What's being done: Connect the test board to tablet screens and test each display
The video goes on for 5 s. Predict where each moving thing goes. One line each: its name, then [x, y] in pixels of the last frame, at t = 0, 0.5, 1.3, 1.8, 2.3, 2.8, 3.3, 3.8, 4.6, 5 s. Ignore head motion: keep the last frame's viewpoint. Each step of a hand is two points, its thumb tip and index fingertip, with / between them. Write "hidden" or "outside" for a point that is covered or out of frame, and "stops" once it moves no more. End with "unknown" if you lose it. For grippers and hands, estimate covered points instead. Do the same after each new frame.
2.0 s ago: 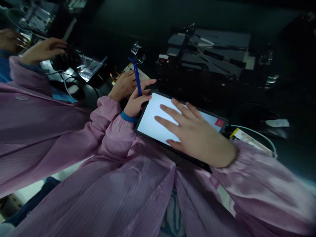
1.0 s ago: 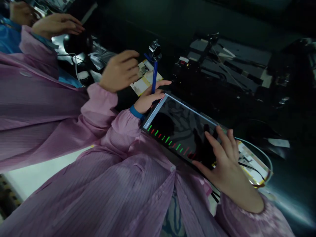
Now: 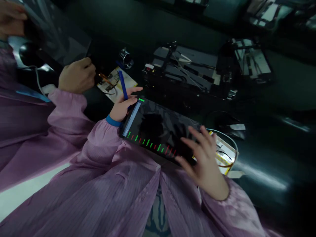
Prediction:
tablet screen assembly: [163, 134] [163, 134] [160, 132] [159, 132] [156, 131] [164, 135] [164, 134] [162, 133] [159, 132] [159, 131]
white USB cable: [229, 137] [229, 137] [229, 137] [229, 137] [229, 137] [229, 137] [229, 137] [229, 137] [229, 137] [246, 148]
thin black plug cable: hidden [203, 129] [212, 134] [209, 134] [209, 133] [208, 135] [205, 135] [209, 135] [206, 130] hidden
left hand: [138, 100]/[141, 90] [136, 95]/[137, 89] [140, 97]/[139, 91] [138, 96]/[136, 87] [133, 94]/[133, 88] [136, 94]/[134, 89] [135, 94]/[134, 90] [135, 92]/[132, 88] [137, 94]/[136, 87] [137, 94]/[135, 87]
right hand: [179, 153]/[181, 139] [205, 129]/[207, 133] [206, 140]/[204, 145] [203, 141]/[202, 146] [203, 141]/[202, 146] [203, 141]/[200, 145] [196, 143]/[194, 148] [205, 143]/[199, 147] [211, 130]/[205, 128] [211, 144]/[206, 145]

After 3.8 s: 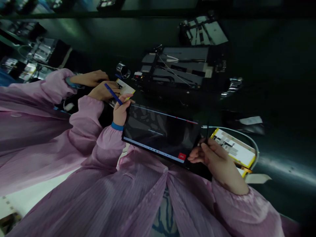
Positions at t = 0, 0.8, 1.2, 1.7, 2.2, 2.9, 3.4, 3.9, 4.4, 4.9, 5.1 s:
blue pen: [114, 94] [115, 93] [116, 94] [116, 94] [116, 93] [115, 94] [123, 90] [130, 88] stops
white USB cable: [242, 134] [242, 134] [258, 145] [253, 148] [252, 146] [246, 150] [242, 147] [241, 147] [244, 145] [250, 145] [251, 145]
right hand: [201, 142]/[200, 147] [215, 128]/[208, 126] [212, 143]/[207, 145] [206, 145]/[204, 148] [204, 146]/[204, 149] [202, 146]/[200, 147] [194, 146]/[194, 144] [194, 147]/[192, 143] [204, 148]/[202, 145] [201, 145]/[198, 147] [200, 145]/[198, 150]

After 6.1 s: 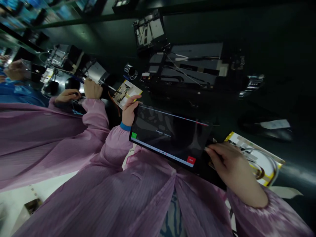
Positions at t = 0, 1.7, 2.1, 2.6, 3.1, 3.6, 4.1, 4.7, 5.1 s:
tablet screen assembly: [170, 136] [171, 135] [170, 135] [165, 137] [164, 136] [163, 134] [164, 135] stops
white USB cable: [265, 155] hidden [258, 138] stops
left hand: [139, 102]/[140, 97] [137, 91]/[140, 97] [139, 102]/[141, 101] stops
right hand: [207, 148]/[206, 152] [236, 133]/[226, 122] [157, 151]/[154, 133] [130, 165]/[128, 143] [173, 164]/[177, 141] [234, 171]/[255, 167] [225, 170]/[254, 160] [162, 168]/[163, 152] [176, 166]/[190, 142]

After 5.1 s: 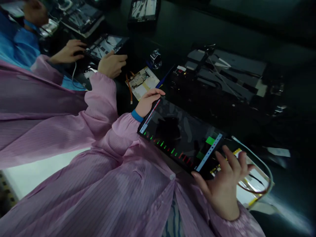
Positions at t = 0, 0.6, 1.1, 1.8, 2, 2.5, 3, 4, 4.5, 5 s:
tablet screen assembly: [180, 137] [187, 134] [184, 134] [181, 136] [181, 137] [181, 137] [182, 137] [181, 134] [182, 137] [178, 135]
orange ribbon cable: [249, 190] [249, 190] [249, 190] [249, 190] [249, 190] [249, 190] [249, 190] [249, 190] [249, 190] [236, 176]
right hand: [192, 170]/[215, 151] [197, 172]/[223, 168] [215, 171]/[243, 163] [241, 177]/[257, 166] [216, 170]/[228, 156] [210, 165]/[220, 152] [211, 163]/[222, 151] [238, 181]/[260, 172] [244, 187]/[271, 177] [226, 177]/[231, 171]

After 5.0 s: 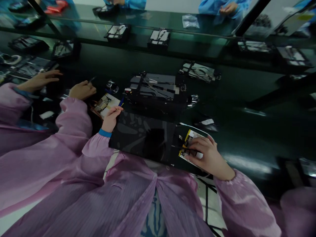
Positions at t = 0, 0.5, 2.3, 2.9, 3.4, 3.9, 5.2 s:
tablet screen assembly: [144, 137] [144, 137] [145, 137] [150, 130] [150, 130] [150, 130] [151, 143]
orange ribbon cable: [189, 149] [186, 148] [196, 144] [203, 149] [194, 152] [187, 150] hidden
left hand: [121, 111]/[121, 110] [122, 111]/[122, 111] [118, 110]/[122, 111] [172, 139]/[180, 134] [186, 154]/[185, 150] [179, 153]/[178, 148] [111, 139]/[105, 133]
right hand: [185, 154]/[188, 148] [178, 154]/[181, 143] [202, 143]/[202, 146] [198, 149]/[198, 146] [192, 152]/[190, 149] [186, 153]/[180, 149] [186, 144]/[184, 139]

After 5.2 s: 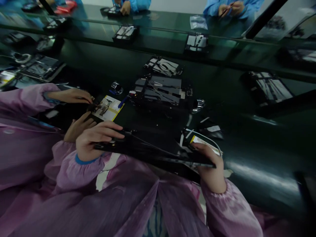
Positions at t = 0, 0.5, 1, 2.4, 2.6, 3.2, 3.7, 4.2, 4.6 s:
tablet screen assembly: [154, 150] [151, 145] [148, 143] [154, 141] [154, 141] [154, 141] [154, 142] [155, 142] [181, 127]
blue pen: [123, 101] [123, 101] [116, 95] [152, 153] [153, 153] [136, 143] [126, 124] [128, 124] [124, 119]
left hand: [114, 146]/[108, 137] [114, 134]/[126, 129] [118, 107]/[114, 106] [167, 157]/[163, 157] [168, 153]/[162, 153] [152, 143]/[148, 147] [125, 124]/[124, 128] [131, 124]/[127, 129] [127, 117]/[128, 121]
right hand: [191, 152]/[189, 147] [182, 151]/[181, 143] [159, 150]/[167, 130] [182, 151]/[178, 152] [178, 154]/[173, 156] [182, 129]/[184, 122] [194, 110]/[206, 97] [177, 152]/[181, 148] [223, 132]/[232, 110]

